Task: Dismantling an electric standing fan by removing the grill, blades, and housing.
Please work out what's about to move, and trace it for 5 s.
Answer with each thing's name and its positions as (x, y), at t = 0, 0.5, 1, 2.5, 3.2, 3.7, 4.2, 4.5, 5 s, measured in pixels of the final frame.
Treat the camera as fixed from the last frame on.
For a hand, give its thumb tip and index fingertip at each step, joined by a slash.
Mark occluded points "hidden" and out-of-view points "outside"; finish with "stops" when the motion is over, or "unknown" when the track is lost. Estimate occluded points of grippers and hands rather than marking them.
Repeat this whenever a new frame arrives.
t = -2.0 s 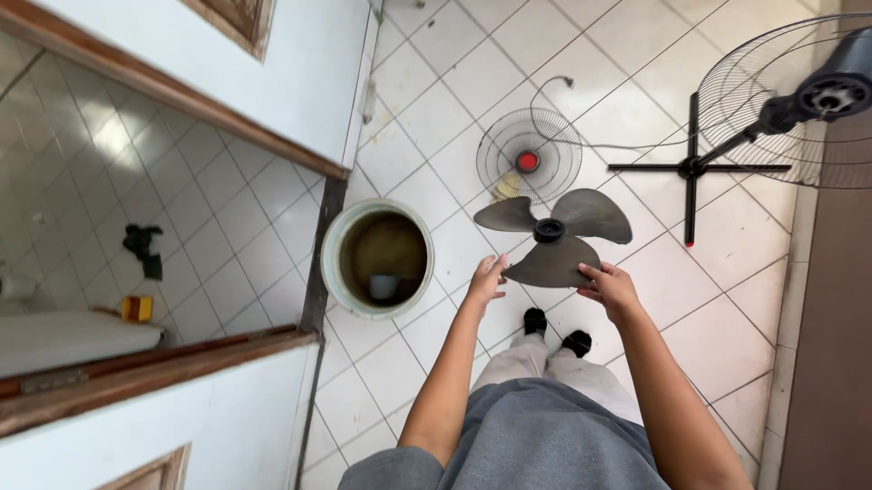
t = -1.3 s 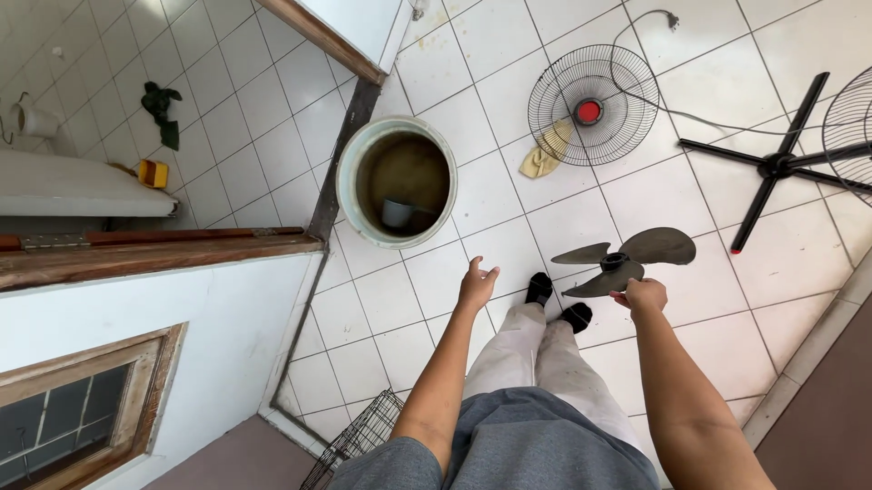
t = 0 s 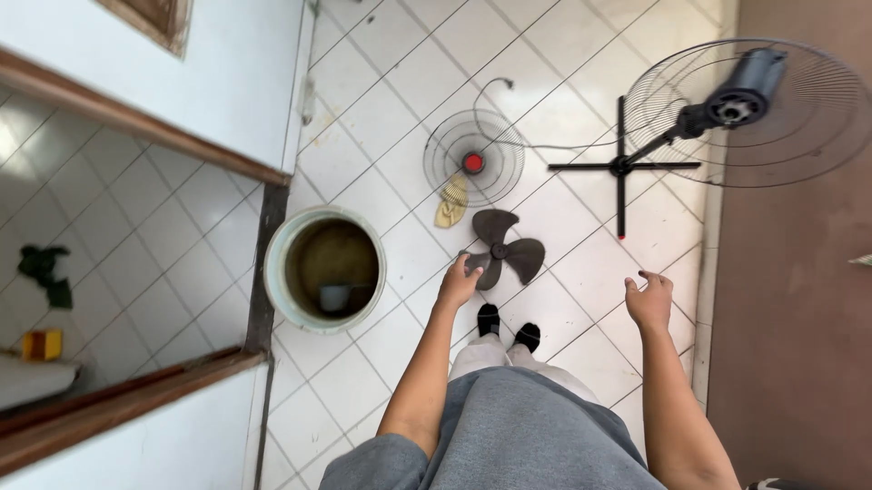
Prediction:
black wire rear fan grill: (747, 113) (747, 113) (747, 113) (718, 155) stops
white plastic grill lock nut: (733, 110) (733, 110) (733, 110) (786, 74) (801, 60) (804, 63) (799, 62) (792, 71) (815, 56)
left hand: (482, 269)/(467, 254) (512, 243)/(502, 226) (577, 181)/(566, 163) (771, 37)/(729, 34) (774, 22)/(735, 28) (776, 21)/(738, 24) (769, 30)/(733, 29) stops
right hand: (628, 279)/(642, 272) (722, 298)/(735, 295) (715, 219)/(702, 225) (736, 99)/(743, 115) (755, 87)/(747, 101) (737, 111)/(765, 109) (778, 90)/(740, 95) (772, 98)/(745, 102) (760, 91)/(765, 100)

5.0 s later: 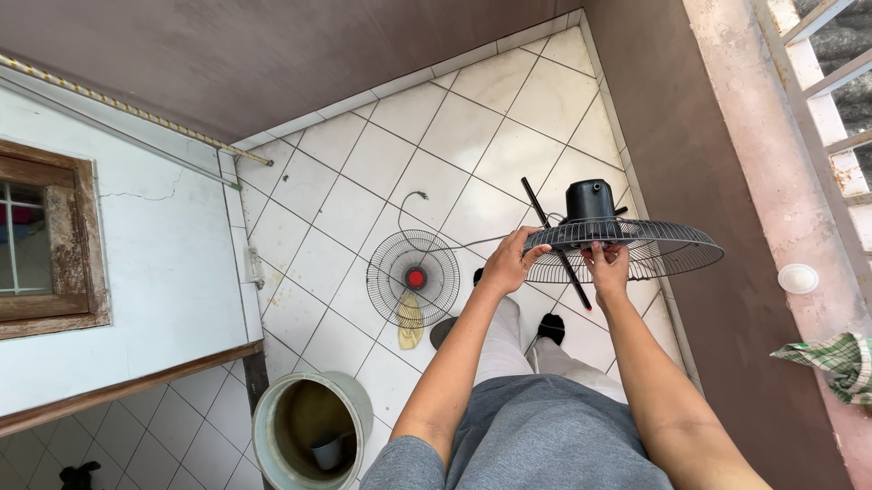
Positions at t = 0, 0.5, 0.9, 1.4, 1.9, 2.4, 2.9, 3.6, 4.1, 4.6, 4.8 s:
left hand: (551, 248)/(538, 232) (552, 248)/(539, 235) (559, 251)/(544, 233) (552, 253)/(539, 235) (556, 250)/(542, 232) (551, 251)/(537, 236) (552, 250)/(536, 235) (568, 256)/(548, 238) stops
right hand: (594, 241)/(602, 243) (594, 240)/(582, 245) (604, 243)/(582, 246) (593, 246)/(595, 250) (596, 240)/(586, 247) (587, 243)/(589, 250) (588, 239)/(587, 245) (593, 254)/(606, 252) (613, 241)/(593, 241) (598, 243)/(612, 239) (587, 248)/(605, 245)

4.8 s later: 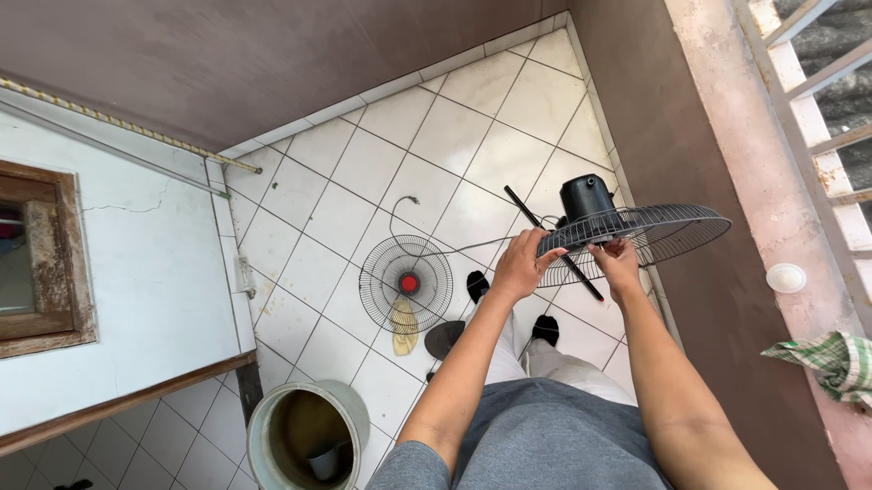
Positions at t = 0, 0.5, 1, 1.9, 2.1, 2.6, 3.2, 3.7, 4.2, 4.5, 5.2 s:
black wire rear fan grill: (627, 241) (625, 245) (629, 241) (632, 235) (628, 235) (626, 238) (629, 236) (639, 246) (629, 276) stops
white plastic grill lock nut: (604, 241) (601, 243) (605, 246) (605, 244) (603, 245) (599, 251) (593, 249) (598, 257) (593, 283) stops
left hand: (567, 253)/(547, 239) (563, 255)/(544, 239) (567, 258)/(549, 239) (574, 257)/(550, 236) (573, 259)/(548, 238) (563, 262)/(541, 241) (569, 260)/(545, 244) (575, 276)/(552, 256) (560, 292)/(544, 269) (555, 295)/(544, 268) (562, 286)/(549, 267)
right hand: (589, 245)/(607, 241) (592, 237)/(599, 240) (592, 242)/(607, 243) (588, 248)/(615, 241) (588, 244)/(609, 243) (593, 242)/(583, 246) (602, 239)/(590, 242) (621, 250)/(599, 249) (598, 274)/(596, 271) (608, 278)/(593, 272) (595, 272)/(583, 272)

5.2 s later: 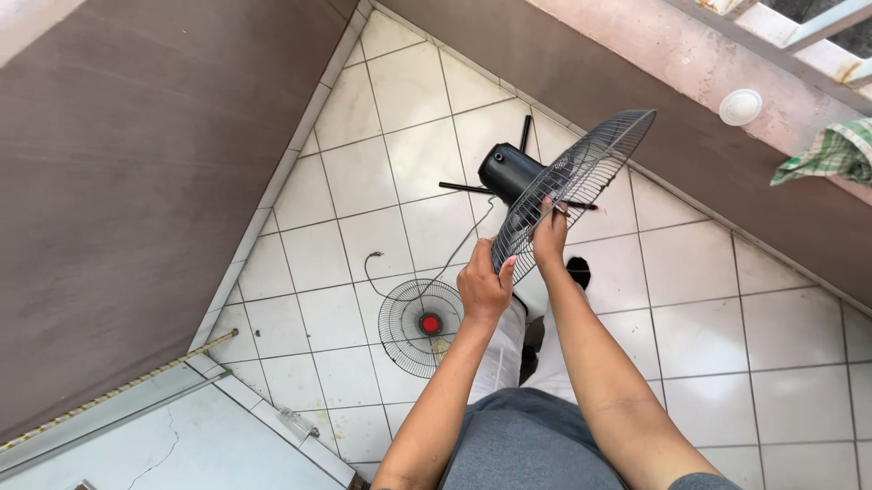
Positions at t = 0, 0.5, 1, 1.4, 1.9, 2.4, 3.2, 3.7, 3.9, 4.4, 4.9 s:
black wire rear fan grill: (572, 195) (555, 175) (551, 169) (547, 168) (569, 187) (566, 191) (565, 192) (567, 193) (566, 196) (563, 204) (563, 205)
white plastic grill lock nut: (553, 204) (540, 187) (535, 185) (528, 183) (548, 199) (551, 203) (550, 214) (552, 208) (554, 212) (543, 220) (543, 221)
left hand: (517, 254)/(497, 241) (481, 221)/(465, 229) (460, 211)/(448, 223) (453, 212)/(442, 221) (487, 231)/(469, 230) (497, 241)/(482, 236) (497, 253)/(481, 223) (489, 249)/(484, 234) (484, 250)/(484, 236) (481, 250)/(482, 236) (476, 249)/(478, 237)
right hand: (548, 197)/(539, 203) (535, 181)/(537, 190) (517, 191)/(538, 178) (531, 197)/(546, 169) (553, 190)/(546, 204) (552, 197)/(551, 199) (545, 202)/(536, 211) (532, 212)/(545, 185) (537, 222)/(556, 195) (545, 204)/(528, 216) (549, 200)/(533, 215)

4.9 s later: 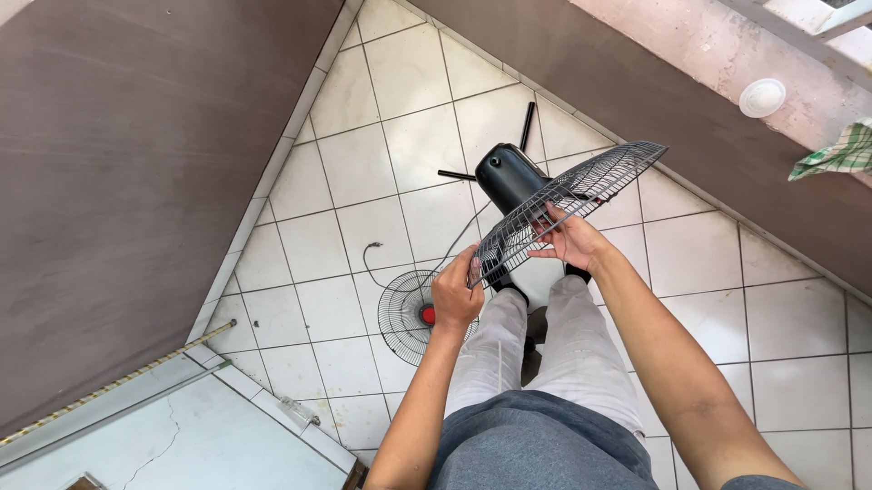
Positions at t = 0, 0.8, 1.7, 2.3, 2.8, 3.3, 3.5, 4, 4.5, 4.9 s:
left hand: (475, 257)/(477, 244) (481, 249)/(485, 237) (479, 251)/(482, 241) (491, 263)/(480, 239) (494, 255)/(480, 239) (492, 257)/(482, 242) (494, 255)/(481, 242) (489, 252)/(477, 241) (490, 256)/(476, 242) (496, 259)/(480, 245)
right hand: (549, 200)/(534, 215) (550, 202)/(544, 204) (561, 196)/(531, 211) (549, 194)/(536, 206) (537, 205)/(544, 203) (549, 221)/(559, 203) (556, 200)/(537, 209) (540, 213)/(550, 194) (552, 192)/(530, 209) (539, 218)/(554, 206)

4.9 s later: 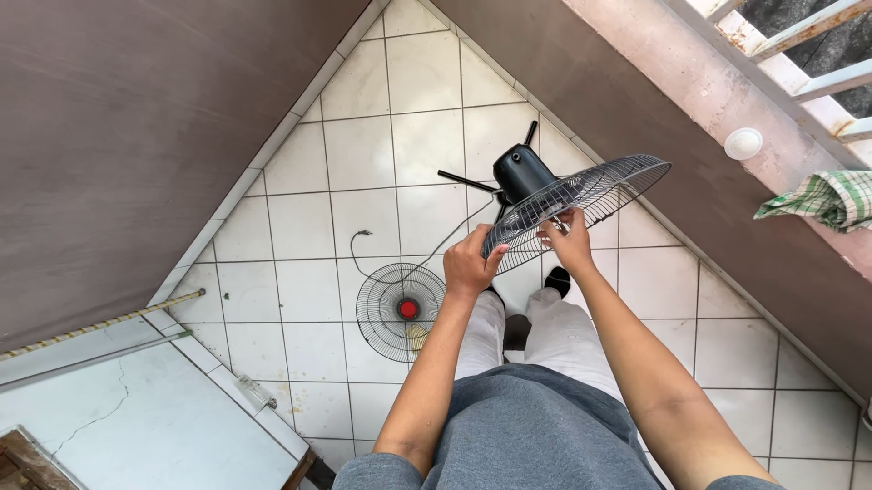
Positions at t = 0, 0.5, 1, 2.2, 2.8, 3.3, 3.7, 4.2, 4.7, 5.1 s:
black wire rear fan grill: (572, 211) (570, 209) (569, 212) (566, 212) (568, 209) (567, 212) (561, 206) (556, 200) (556, 197) (561, 228)
white plastic grill lock nut: (555, 220) (557, 215) (555, 223) (542, 203) (543, 200) (549, 209) (540, 199) (549, 196) (566, 200) (581, 213)
right hand: (543, 220)/(558, 211) (538, 220)/(560, 202) (571, 201)/(542, 211) (533, 206)/(543, 193) (544, 188)/(540, 198) (547, 218)/(553, 197) (544, 183)/(532, 200) (538, 201)/(558, 187) (558, 196)/(560, 195) (581, 205)/(580, 205)

